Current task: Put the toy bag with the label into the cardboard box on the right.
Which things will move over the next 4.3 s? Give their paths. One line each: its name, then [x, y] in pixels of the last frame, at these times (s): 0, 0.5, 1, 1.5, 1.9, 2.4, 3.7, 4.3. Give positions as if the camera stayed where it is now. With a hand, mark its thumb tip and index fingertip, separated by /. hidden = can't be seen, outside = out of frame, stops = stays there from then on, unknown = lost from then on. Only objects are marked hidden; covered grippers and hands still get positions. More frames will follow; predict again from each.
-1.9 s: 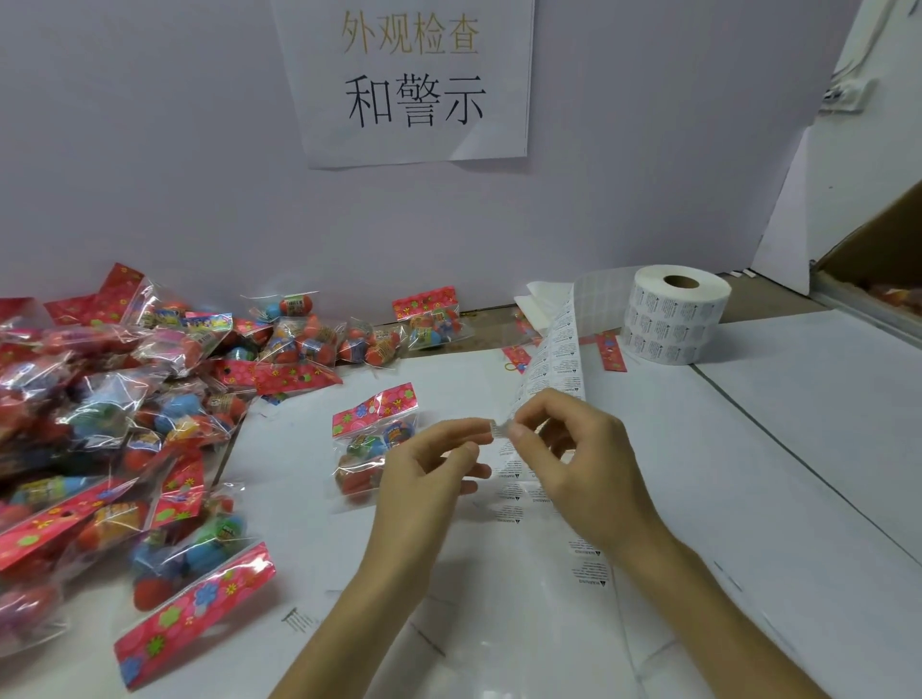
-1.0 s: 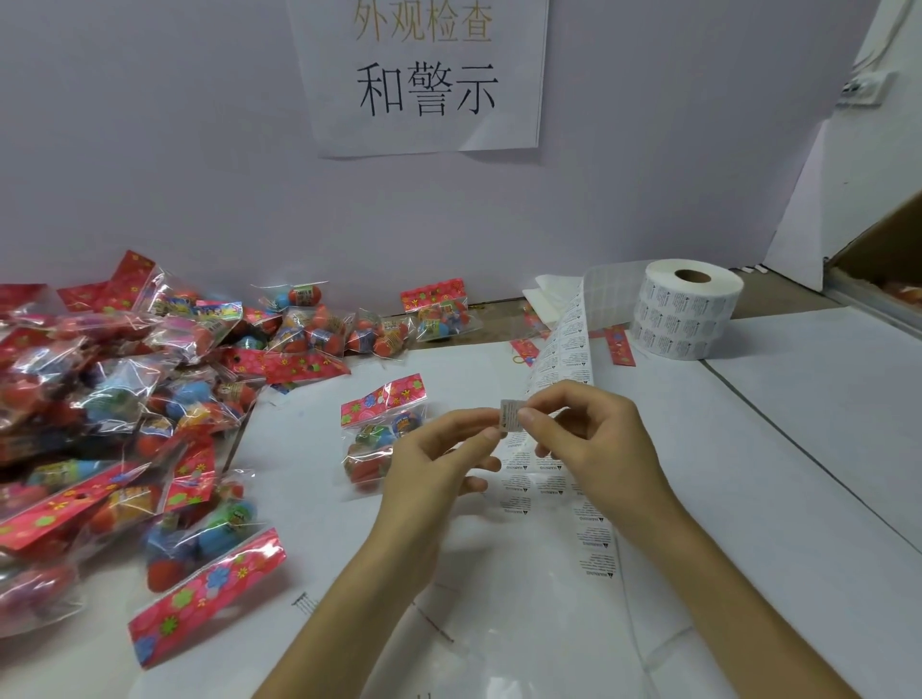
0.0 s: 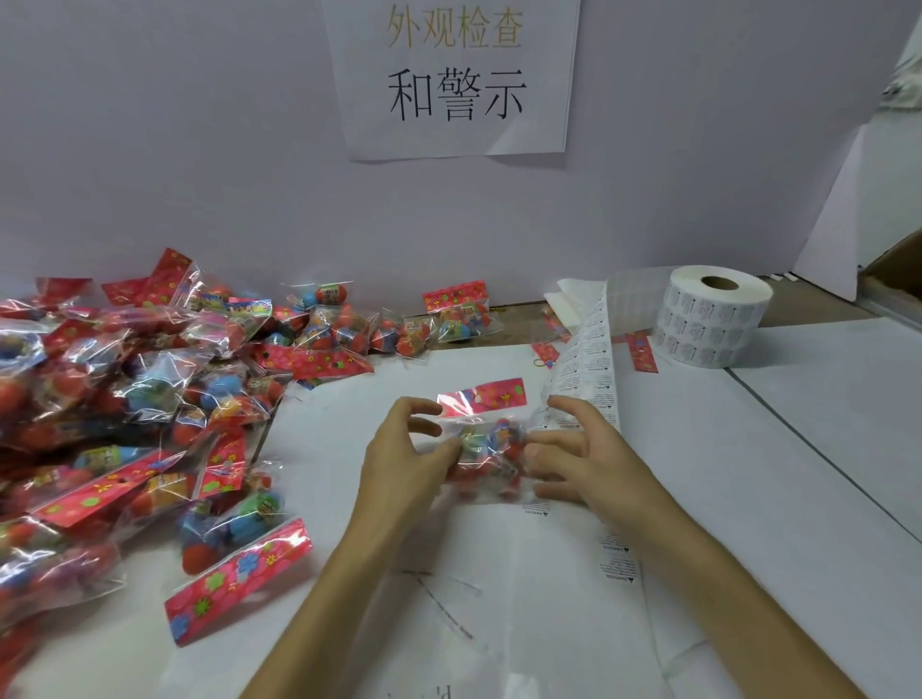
clear bag of toy eggs with red header: [486, 441] [515, 417] [487, 416] [483, 412] [491, 405] [493, 414] [432, 393] [440, 398]
small white warning label: [539, 401] [567, 379] [547, 376] [530, 389] [550, 379] [530, 389] [486, 406] [498, 408]
left hand: [462, 432]/[441, 404] [505, 439]/[481, 407] [495, 441]/[472, 405] [492, 433]/[466, 396] [513, 437]/[506, 416] [487, 443]/[491, 422] [460, 413]/[451, 403] [469, 414]/[445, 391]
right hand: [524, 447]/[541, 397] [542, 421]/[566, 376] [539, 418]/[545, 378] [522, 425]/[533, 392] [535, 418]/[552, 383] [520, 432]/[531, 393] [543, 410]/[488, 413] [519, 427]/[505, 414]

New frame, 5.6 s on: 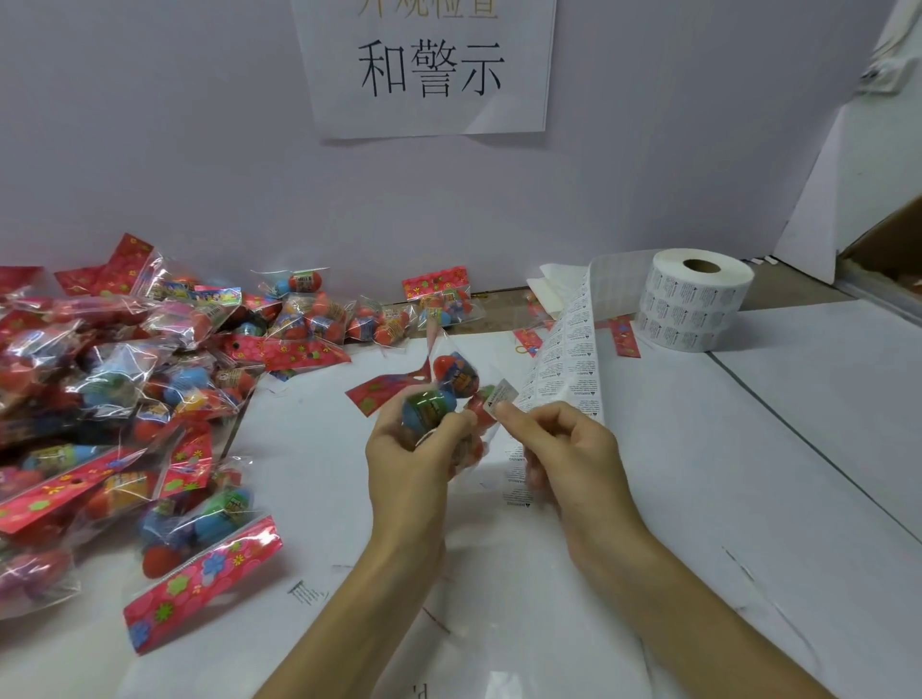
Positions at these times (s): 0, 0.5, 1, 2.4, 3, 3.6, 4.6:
clear bag of toy eggs with red header: [436, 392] [449, 382] [453, 378] [457, 380] [456, 378] [456, 379] [463, 378]
small white warning label: [500, 398] [516, 405] [498, 414] [494, 420] [501, 415] [499, 406] [506, 417]
left hand: [467, 409]/[457, 385] [472, 409]/[452, 377] [471, 399]/[443, 371] [493, 403]/[445, 373] [483, 405]/[441, 375] [510, 416]/[445, 376] [505, 414]/[450, 374]
right hand: [498, 404]/[521, 432] [490, 406]/[499, 391] [499, 393]/[497, 399] [500, 410]/[503, 410] [514, 400]/[500, 402] [518, 407]/[507, 400] [518, 403]/[511, 401]

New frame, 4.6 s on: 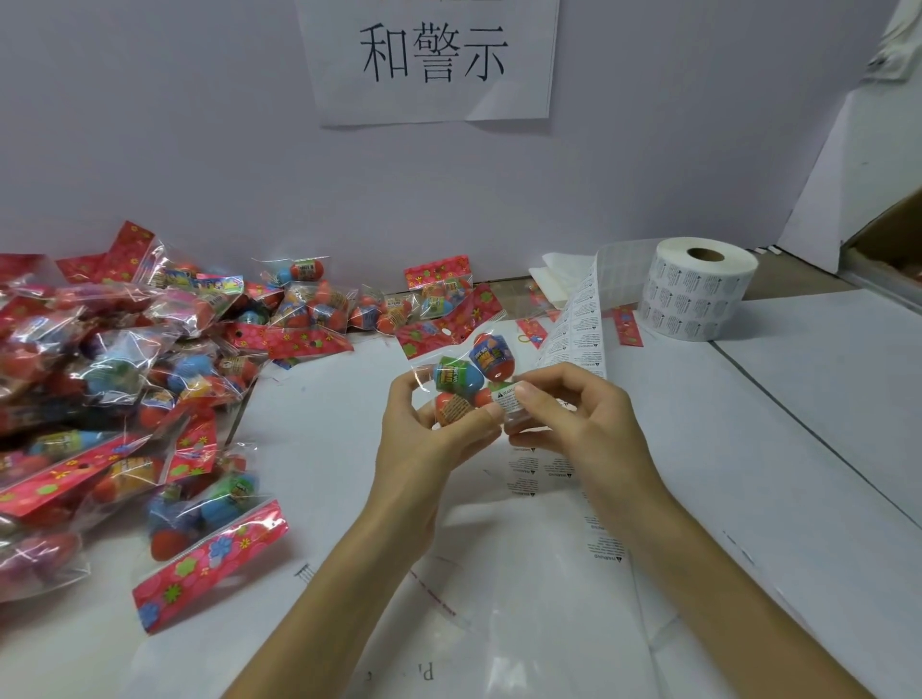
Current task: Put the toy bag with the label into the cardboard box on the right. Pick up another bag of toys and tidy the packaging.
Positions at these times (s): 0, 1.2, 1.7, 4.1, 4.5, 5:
clear bag of toy eggs with red header: [467, 365] [470, 375] [456, 368] [769, 229] hidden hidden
small white warning label: [510, 404] [503, 422] [494, 409] hidden hidden hidden
left hand: [509, 401]/[453, 362] [494, 404]/[452, 370] [476, 395]/[458, 376] unknown
right hand: [521, 389]/[514, 388] [499, 406]/[513, 405] [502, 406]/[501, 388] [802, 243]/[805, 225] [782, 357]/[768, 342] [492, 333]/[484, 317]

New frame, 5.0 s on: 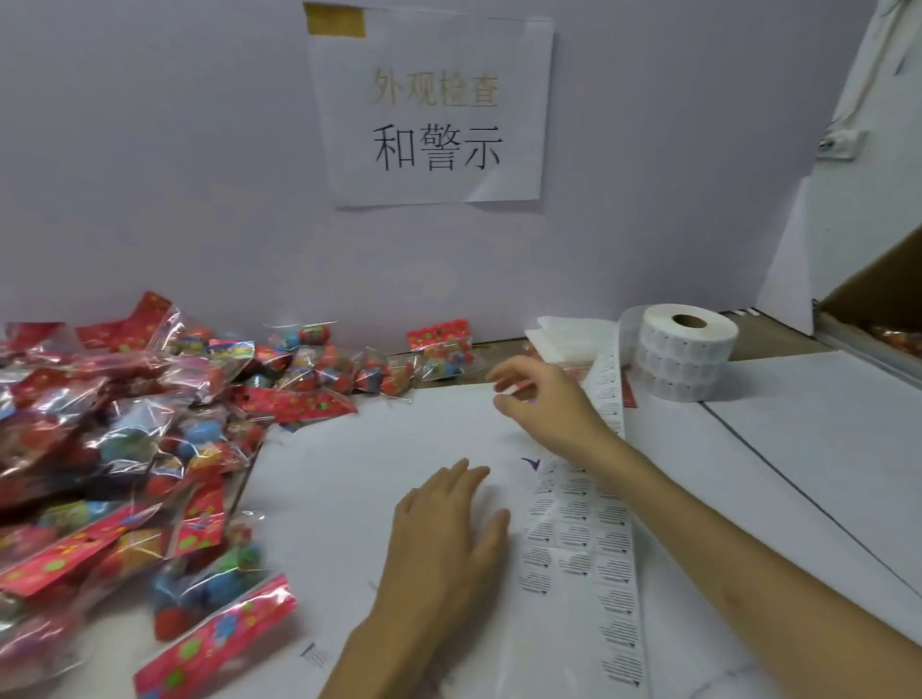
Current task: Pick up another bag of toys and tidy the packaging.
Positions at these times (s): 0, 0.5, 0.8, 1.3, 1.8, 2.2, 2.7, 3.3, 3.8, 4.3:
clear bag of toy eggs with red header: [441, 350] [434, 346] [436, 347] [501, 403] [468, 439] [507, 474] [514, 512] [508, 494] [500, 478] [455, 439]
left hand: [503, 504]/[490, 458] [524, 526]/[502, 465] [521, 524]/[500, 465] [530, 482]/[511, 435] [460, 438]/[464, 441] [493, 450]/[505, 467] [498, 470]/[510, 481] [484, 468]/[497, 473] [469, 453]/[476, 452] [491, 448]/[479, 434]
right hand: [494, 398]/[486, 382] [453, 369]/[438, 339] [452, 360]/[449, 356] [538, 437]/[514, 418] [508, 436]/[489, 428] [509, 438]/[501, 444] [499, 469]/[499, 472] [504, 442]/[495, 460] [503, 446]/[492, 464] [520, 434]/[494, 426]

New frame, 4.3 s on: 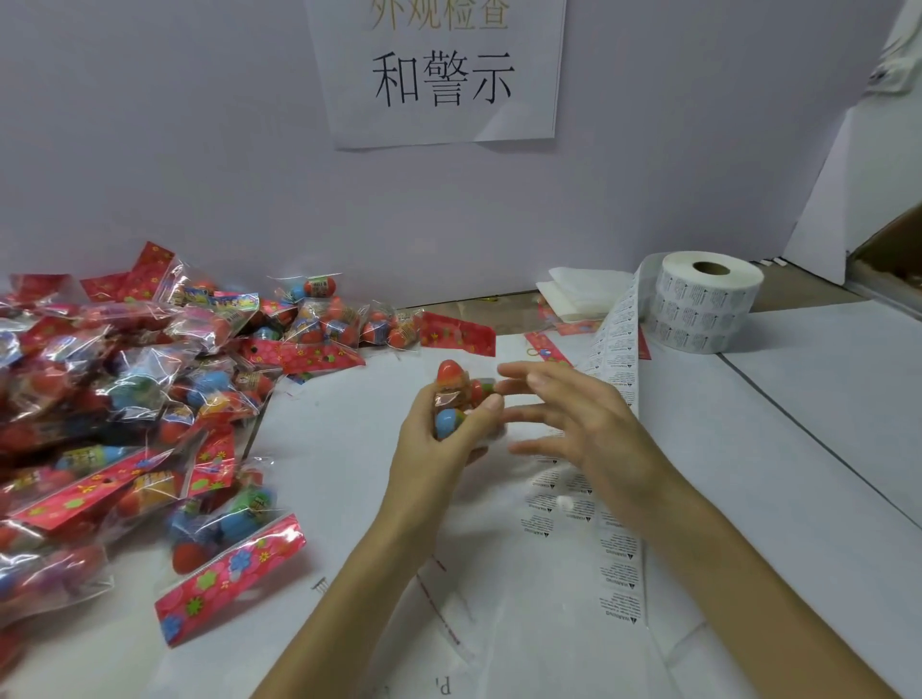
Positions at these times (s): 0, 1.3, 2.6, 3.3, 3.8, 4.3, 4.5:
clear bag of toy eggs with red header: [460, 382] [427, 403] stops
white label backing strip from roll: [614, 375] [565, 462] [523, 427] [515, 427] [486, 415] stops
left hand: [498, 394]/[486, 381] [496, 433]/[495, 394] [519, 445]/[498, 377] [521, 462]/[537, 423] [505, 427]/[508, 400] [508, 443]/[509, 406] [507, 439]/[501, 400]
right hand: [528, 380]/[501, 372] [571, 393]/[578, 364] [517, 426]/[527, 385] [518, 437]/[553, 415] [497, 473]/[504, 420] [510, 446]/[492, 433] [523, 429]/[496, 440]

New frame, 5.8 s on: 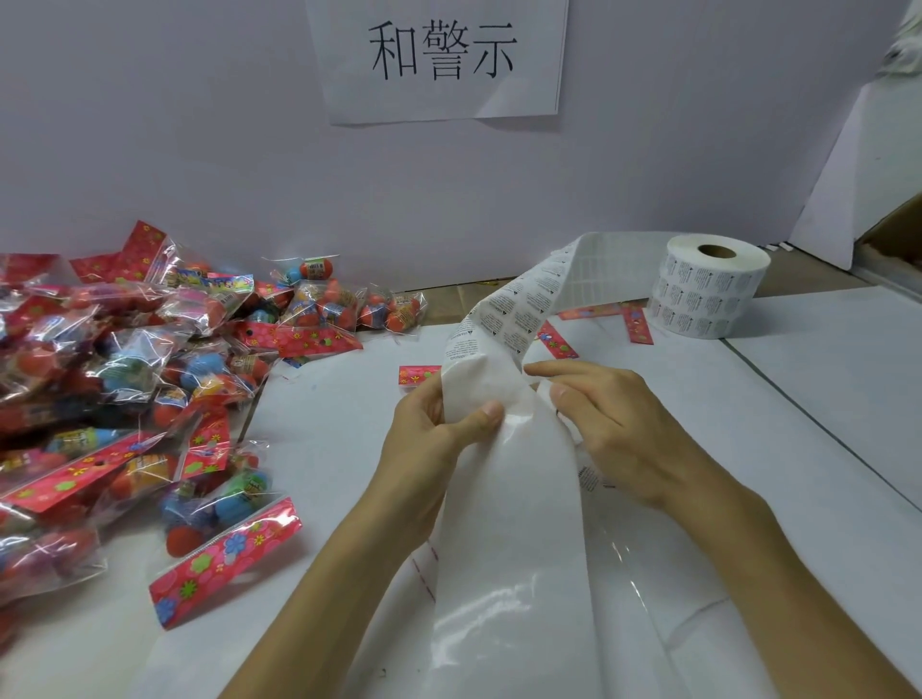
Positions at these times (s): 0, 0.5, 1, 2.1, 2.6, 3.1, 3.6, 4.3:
white label backing strip from roll: [494, 393] [552, 409] [612, 344] stops
small white warning label: hidden [563, 336] [510, 400] [522, 398] [497, 375] [513, 369] [519, 369] [529, 337]
left hand: [501, 411]/[485, 373] [543, 433]/[488, 358] [473, 366]/[517, 392] [505, 394]/[512, 388] [478, 377]/[489, 373] [498, 388]/[512, 365] [504, 390]/[516, 363] [387, 374]/[390, 345]
right hand: [558, 383]/[525, 382] [574, 331]/[563, 324] [526, 388]/[527, 325] [514, 406]/[526, 416] [512, 400]/[512, 351] [526, 377]/[524, 363] [533, 377]/[526, 361] [522, 388]/[525, 344]

